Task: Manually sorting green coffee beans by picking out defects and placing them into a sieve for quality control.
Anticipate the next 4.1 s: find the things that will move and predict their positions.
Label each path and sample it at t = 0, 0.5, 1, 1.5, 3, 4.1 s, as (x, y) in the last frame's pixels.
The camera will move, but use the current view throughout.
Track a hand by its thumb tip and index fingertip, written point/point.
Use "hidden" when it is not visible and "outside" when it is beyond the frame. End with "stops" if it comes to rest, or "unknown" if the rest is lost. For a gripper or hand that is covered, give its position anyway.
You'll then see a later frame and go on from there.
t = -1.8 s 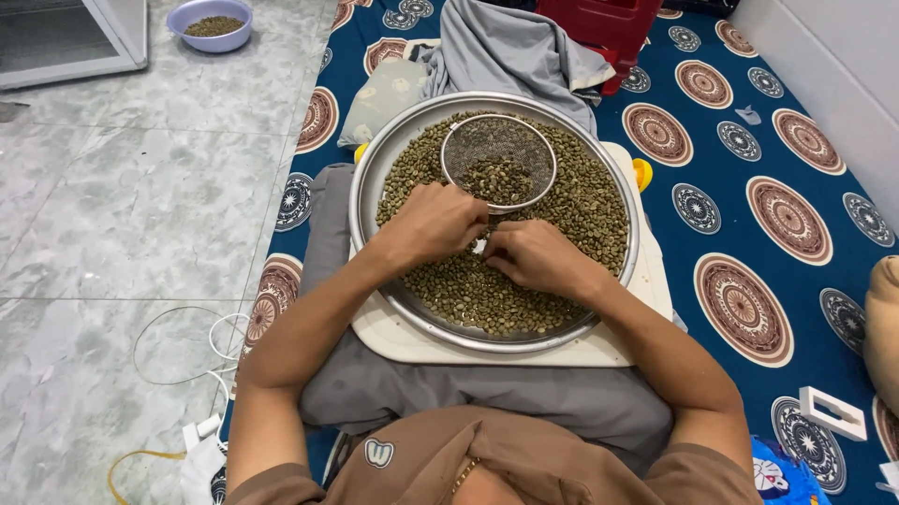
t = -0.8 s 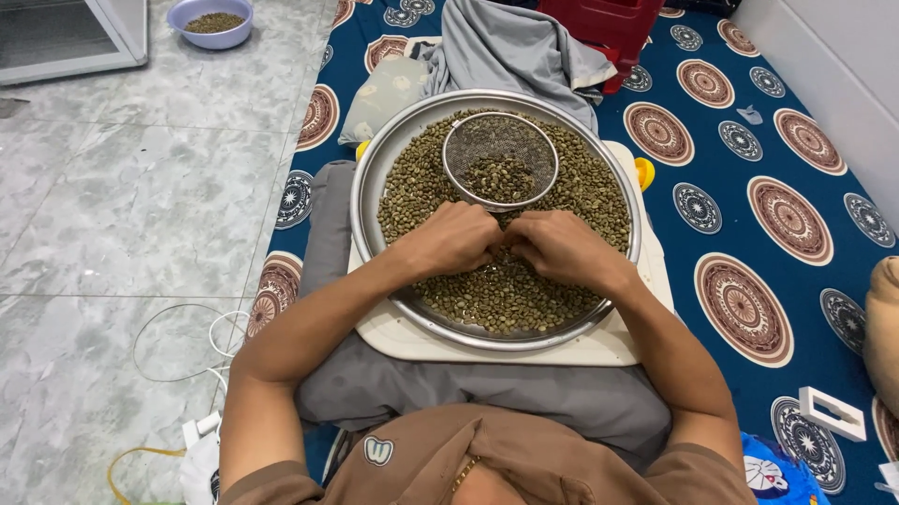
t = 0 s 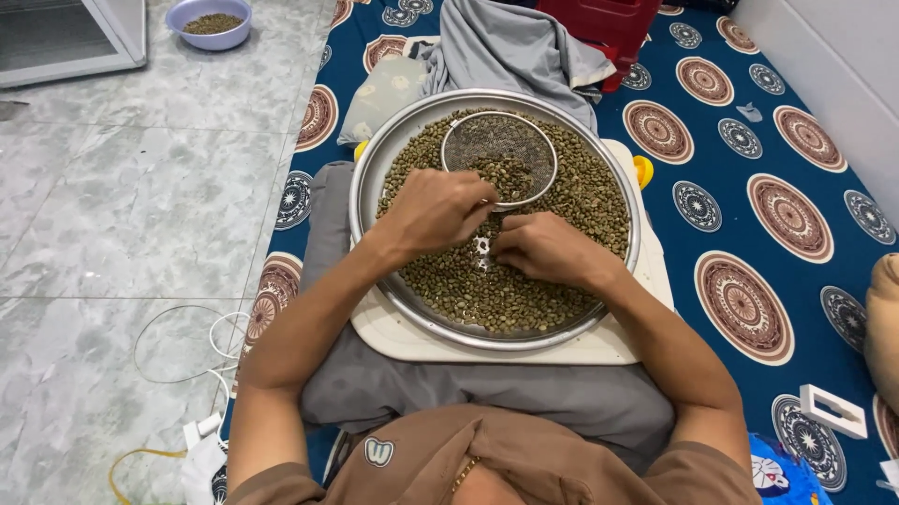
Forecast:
left hand: (488, 201)/(488, 200) (481, 249)/(485, 250) (481, 255)/(480, 258) (486, 183)/(487, 184) (468, 229)/(466, 233) (464, 239)/(467, 237)
right hand: (502, 259)/(500, 256) (518, 243)/(514, 232) (521, 243)/(511, 240) (501, 264)/(501, 261) (502, 241)/(503, 240) (508, 252)/(502, 250)

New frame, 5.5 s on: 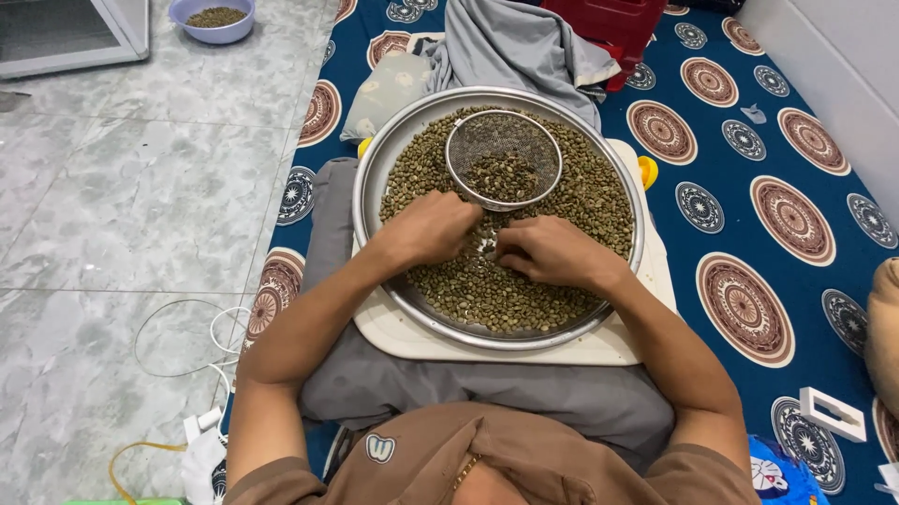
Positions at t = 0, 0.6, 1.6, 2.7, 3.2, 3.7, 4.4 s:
left hand: (456, 234)/(463, 227) (467, 234)/(464, 236) (465, 255)/(466, 259) (467, 263)/(472, 265) (475, 225)/(473, 230) (460, 246)/(467, 246) (494, 171)/(501, 173)
right hand: (506, 260)/(504, 255) (508, 243)/(503, 236) (504, 245)/(497, 236) (494, 259)/(497, 253) (490, 261)/(493, 258) (525, 166)/(514, 152) (511, 238)/(509, 235)

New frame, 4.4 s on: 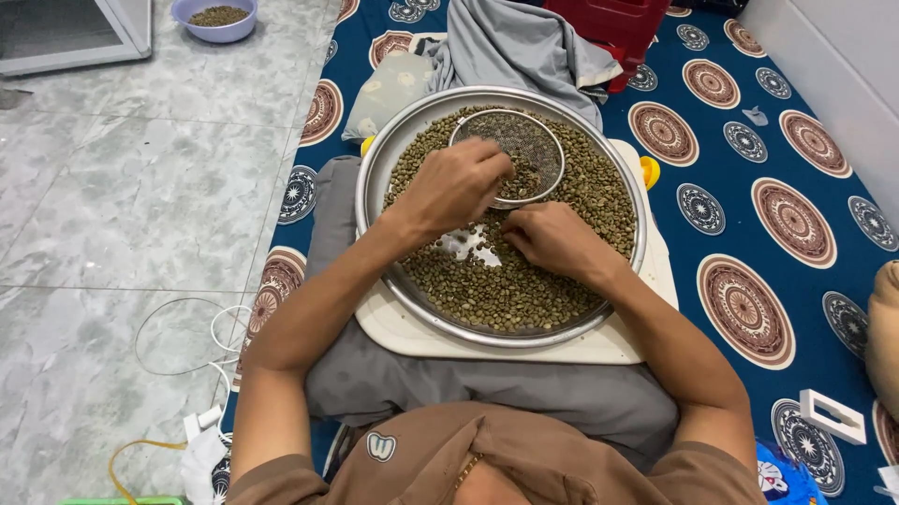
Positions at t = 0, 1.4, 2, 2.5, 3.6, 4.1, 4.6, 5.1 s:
left hand: (497, 169)/(503, 171) (472, 219)/(472, 225) (490, 187)/(489, 186) (479, 226)/(474, 233) (463, 216)/(473, 218) (458, 227)/(473, 231) (450, 224)/(459, 224) (468, 226)/(477, 232)
right hand: (513, 236)/(511, 233) (529, 235)/(526, 230) (501, 238)/(501, 233) (510, 245)/(512, 241) (513, 240)/(512, 229) (515, 231)/(511, 229) (498, 247)/(498, 245) (518, 234)/(514, 231)

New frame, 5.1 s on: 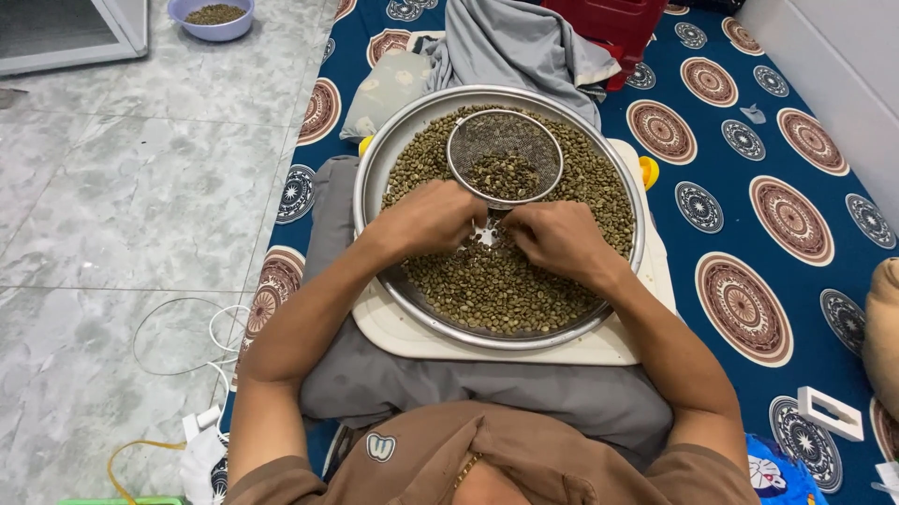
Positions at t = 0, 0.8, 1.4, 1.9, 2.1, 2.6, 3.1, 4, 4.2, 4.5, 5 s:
left hand: (467, 224)/(476, 231) (459, 211)/(456, 219) (472, 236)/(470, 242) (492, 246)/(495, 249) (491, 240)/(489, 244) (485, 244)/(487, 250) (493, 220)/(492, 219) (500, 186)/(501, 191) (486, 185)/(492, 193) (476, 229)/(477, 235) (487, 159)/(490, 156)
right hand: (517, 233)/(513, 229) (520, 209)/(522, 206) (512, 246)/(506, 243) (531, 175)/(524, 162) (529, 216)/(520, 212) (516, 241)/(512, 237) (529, 213)/(531, 214) (504, 250)/(504, 245) (508, 253)/(512, 251) (510, 245)/(514, 244) (504, 236)/(504, 230)

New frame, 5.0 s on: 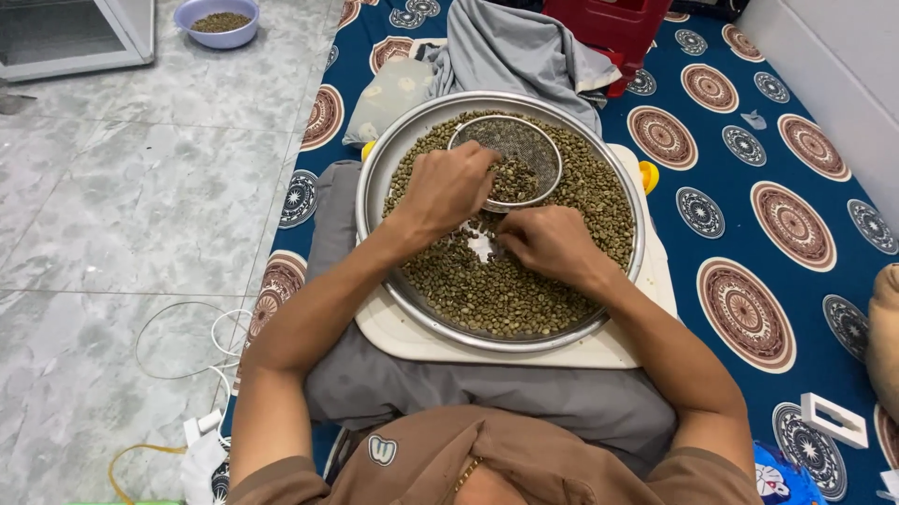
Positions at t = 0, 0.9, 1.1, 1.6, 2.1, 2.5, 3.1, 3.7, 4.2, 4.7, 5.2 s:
left hand: (487, 164)/(490, 161) (465, 224)/(462, 228) (465, 221)/(462, 223) (461, 225)/(455, 226) (459, 224)/(454, 226) (463, 233)/(460, 231) (458, 201)/(464, 201) (458, 240)/(458, 245) (489, 184)/(487, 183) (474, 247)/(477, 247) (471, 244)/(476, 250)
right hand: (504, 240)/(504, 235) (493, 248)/(494, 241) (489, 248)/(490, 242) (522, 192)/(519, 181) (509, 246)/(509, 240) (508, 256)/(506, 251) (515, 211)/(516, 212) (493, 256)/(494, 248) (494, 263)/(499, 261) (505, 260)/(508, 254) (526, 247)/(517, 242)

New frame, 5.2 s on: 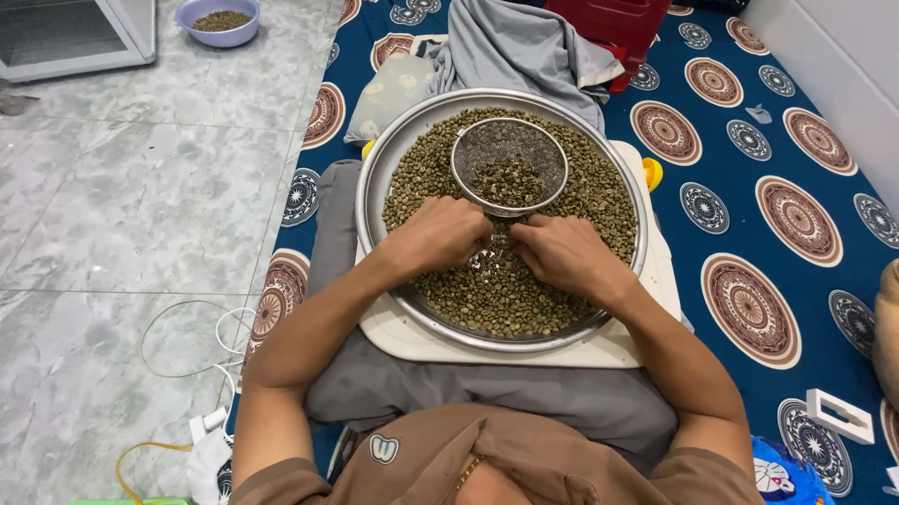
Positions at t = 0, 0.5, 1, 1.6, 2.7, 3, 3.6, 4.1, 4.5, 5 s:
left hand: (472, 242)/(476, 248) (467, 242)/(463, 246) (467, 222)/(461, 228) (451, 164)/(453, 161) (375, 169)/(370, 158) (450, 191)/(466, 180) (376, 157)/(377, 134) (412, 152)/(421, 136) (472, 228)/(471, 228) (476, 243)/(480, 249)
right hand: (527, 245)/(517, 240) (522, 247)/(517, 245) (509, 259)/(508, 254) (528, 190)/(525, 180) (514, 240)/(512, 233) (517, 238)/(515, 233) (525, 333)/(524, 314) (517, 359)/(523, 333) (524, 238)/(525, 244) (506, 257)/(504, 250)

